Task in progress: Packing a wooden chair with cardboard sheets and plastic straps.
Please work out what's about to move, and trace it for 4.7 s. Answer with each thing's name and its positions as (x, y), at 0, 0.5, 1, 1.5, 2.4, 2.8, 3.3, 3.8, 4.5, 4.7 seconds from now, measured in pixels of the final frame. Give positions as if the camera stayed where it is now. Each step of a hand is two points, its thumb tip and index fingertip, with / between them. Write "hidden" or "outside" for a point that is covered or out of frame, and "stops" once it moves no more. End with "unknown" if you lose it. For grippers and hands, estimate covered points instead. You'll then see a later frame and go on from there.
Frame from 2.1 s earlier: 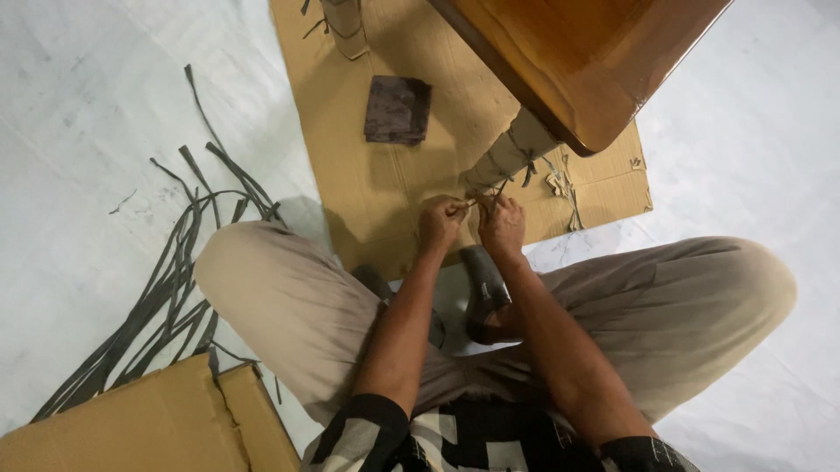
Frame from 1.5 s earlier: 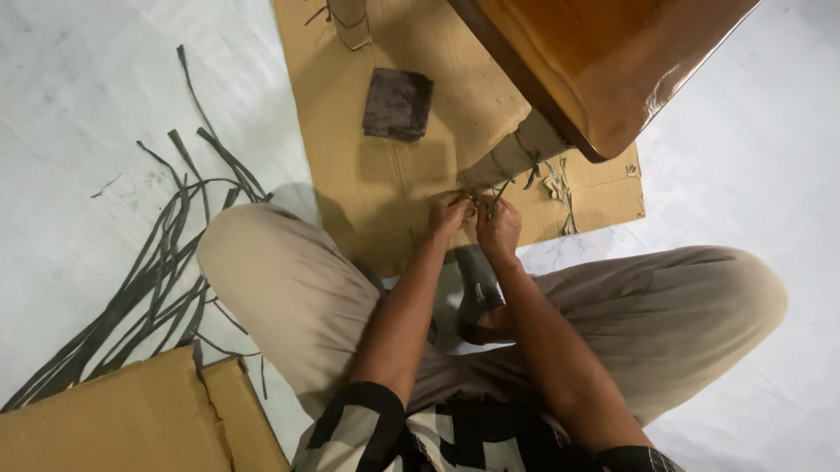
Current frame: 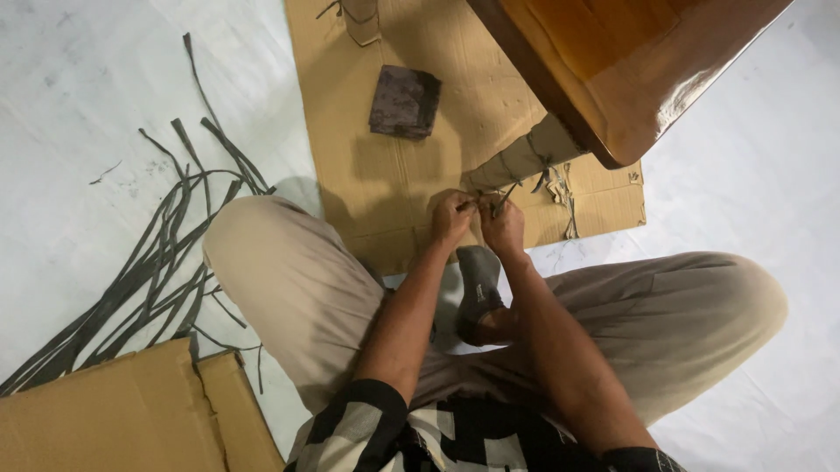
wooden chair: (614, 59) (614, 59) (614, 59) (614, 59) (614, 59) (614, 59) (614, 59) (614, 59) outside outside
short black plastic tie: (476, 199) (478, 197) (478, 197) (475, 197) (484, 203) (488, 201) (500, 203) stops
left hand: (473, 205)/(471, 202) (473, 206)/(473, 200) (473, 201)/(469, 196) (472, 198)/(469, 194) (483, 195)/(480, 202) (483, 200)/(485, 203) (463, 217)/(462, 214) (474, 173)/(472, 178) outside outside
right hand: (481, 204)/(481, 204) (482, 208)/(481, 204) (483, 209)/(486, 213) (483, 213)/(485, 223) (486, 214)/(483, 224) (486, 218)/(484, 230) (507, 210)/(509, 213) (616, 149)/(623, 153) (730, 37)/(778, 8) (738, 53)/(782, 4)

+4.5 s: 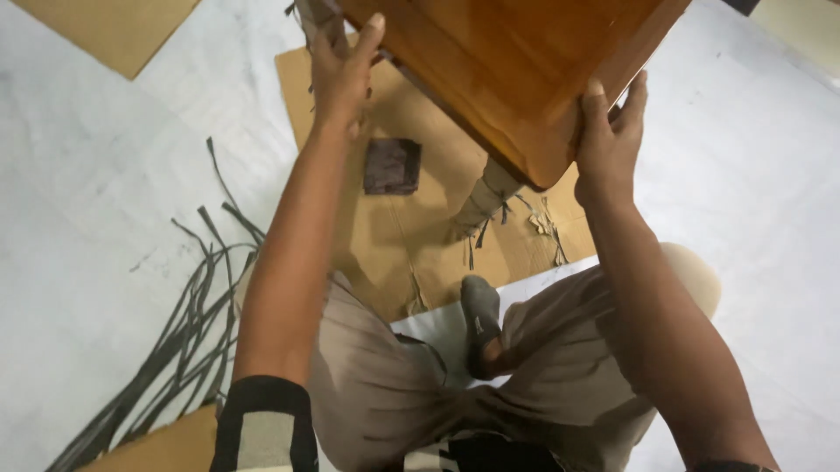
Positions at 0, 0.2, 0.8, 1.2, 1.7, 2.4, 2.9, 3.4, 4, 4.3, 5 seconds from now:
wooden chair: (512, 66) (513, 51) (501, 16) outside outside outside outside outside outside outside (488, 45)
left hand: (376, 28)/(344, 14) (374, 3)/(362, 7) outside (387, 2)/(395, 12) (417, 52)/(380, 74) (431, 79)/(380, 97) (434, 74)/(384, 98) (433, 84)/(388, 106) (430, 82)/(383, 103) (367, 68)/(339, 90) (331, 85)/(352, 84)
right hand: (595, 89)/(635, 63) (604, 99)/(630, 61) (623, 53)/(646, 28) (656, 30)/(667, 8) (669, 24)/outside (659, 28)/(667, 8) (666, 21)/(670, 9) (679, 12)/(673, 9) (651, 34)/(653, 51) (619, 48)/(626, 72) (604, 145)/(606, 157)

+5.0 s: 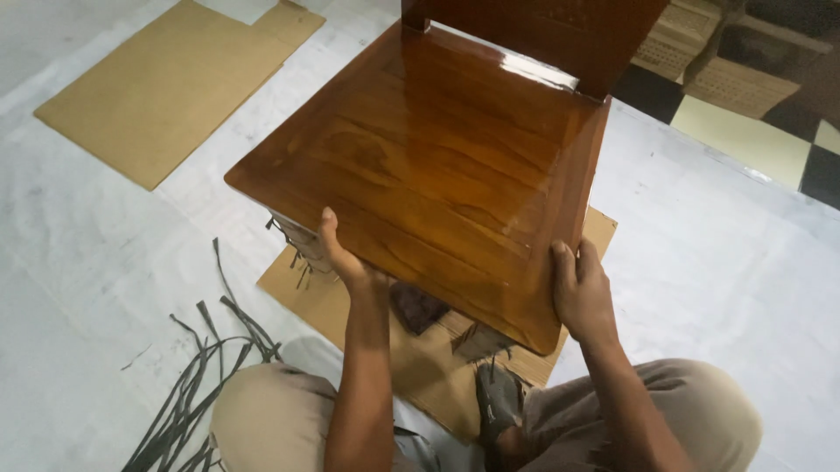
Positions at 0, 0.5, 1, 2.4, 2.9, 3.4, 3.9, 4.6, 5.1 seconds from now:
wooden chair: (446, 170) (447, 174) (452, 153) (475, 120) (363, 208) stops
left hand: (320, 201)/(339, 193) (324, 227)/(341, 201) (356, 225)/(357, 209) (446, 237)/(434, 219) (391, 291)/(390, 290) (215, 392)/(217, 380) outside outside outside
right hand: (554, 241)/(561, 246) (559, 296)/(570, 263) (592, 252)/(604, 223) (671, 155)/(671, 146) (394, 261)/(399, 269) (274, 372)/(285, 374) outside (396, 375)/(404, 364) (301, 367)/(311, 371)

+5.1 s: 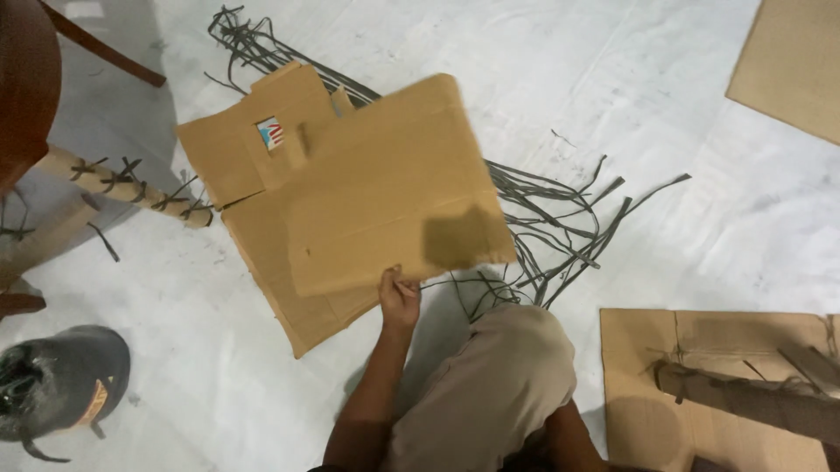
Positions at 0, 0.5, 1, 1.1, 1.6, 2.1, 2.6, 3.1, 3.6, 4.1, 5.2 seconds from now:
creased cardboard sheet: (394, 190) (519, 238) (742, 261) (779, 293) outside outside outside outside outside outside outside
left hand: (395, 269)/(393, 273) (441, 286)/(448, 282) (535, 311)/(534, 282) (534, 316)/(535, 295) (679, 339)/(673, 299) outside outside outside outside (713, 467)/(733, 462) (495, 279)/(491, 263)
right hand: (555, 334)/(540, 333) (612, 291)/(608, 277) (667, 387)/(683, 372) (673, 409)/(692, 395) outside outside outside outside outside outside (605, 451)/(603, 430)

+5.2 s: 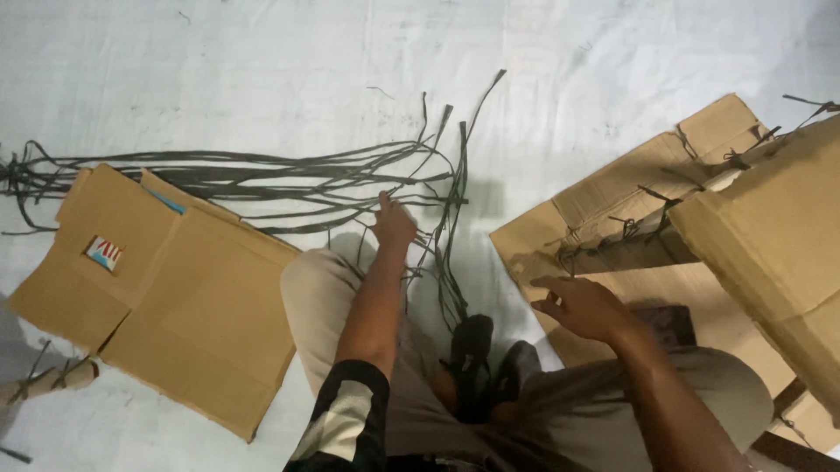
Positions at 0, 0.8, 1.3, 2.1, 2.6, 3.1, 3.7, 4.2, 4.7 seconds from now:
long black plastic strap: (417, 170) (391, 206) (448, 213) (617, 309) (702, 323) (652, 380) (719, 431) outside (702, 353)
left hand: (405, 222)/(395, 210) (394, 230)/(389, 223) (464, 214)/(465, 202) (608, 291)/(612, 305) (678, 248)/(675, 248) (702, 228)/(705, 220) (751, 250)/(746, 278) (783, 324)/(779, 343) outside
right hand: (540, 304)/(537, 288) (544, 300)/(540, 283) (552, 290)/(546, 273) (632, 319)/(629, 322) (745, 371)/(742, 376) (710, 340)/(715, 348) (762, 377)/(755, 381) outside outside/(813, 435)

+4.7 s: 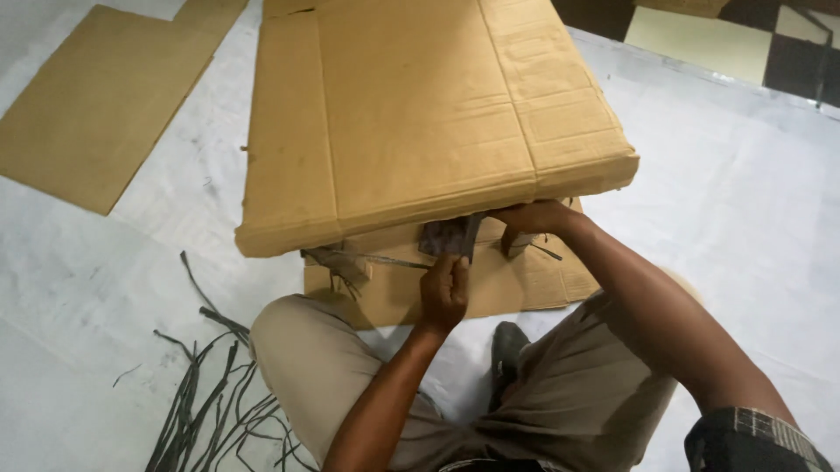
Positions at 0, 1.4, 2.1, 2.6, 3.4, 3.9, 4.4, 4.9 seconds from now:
long black plastic strap: (400, 262) (390, 248) hidden hidden (226, 197) (236, 50) (324, 63) (360, 62)
left hand: (461, 260)/(465, 272) (476, 212)/(469, 224) (449, 221)/(442, 221) (426, 254)/(421, 250) (170, 184)/(179, 176) (211, 24)/(205, 11) (413, 27)/(416, 22) (471, 29)/(477, 26)
right hand: (513, 187)/(501, 208) (562, 220)/(542, 221) (573, 150)/(573, 143) (607, 147)/(607, 135) (623, 66)/(614, 75) outside (500, 20)/(499, 11) (553, 13)/(552, 13)

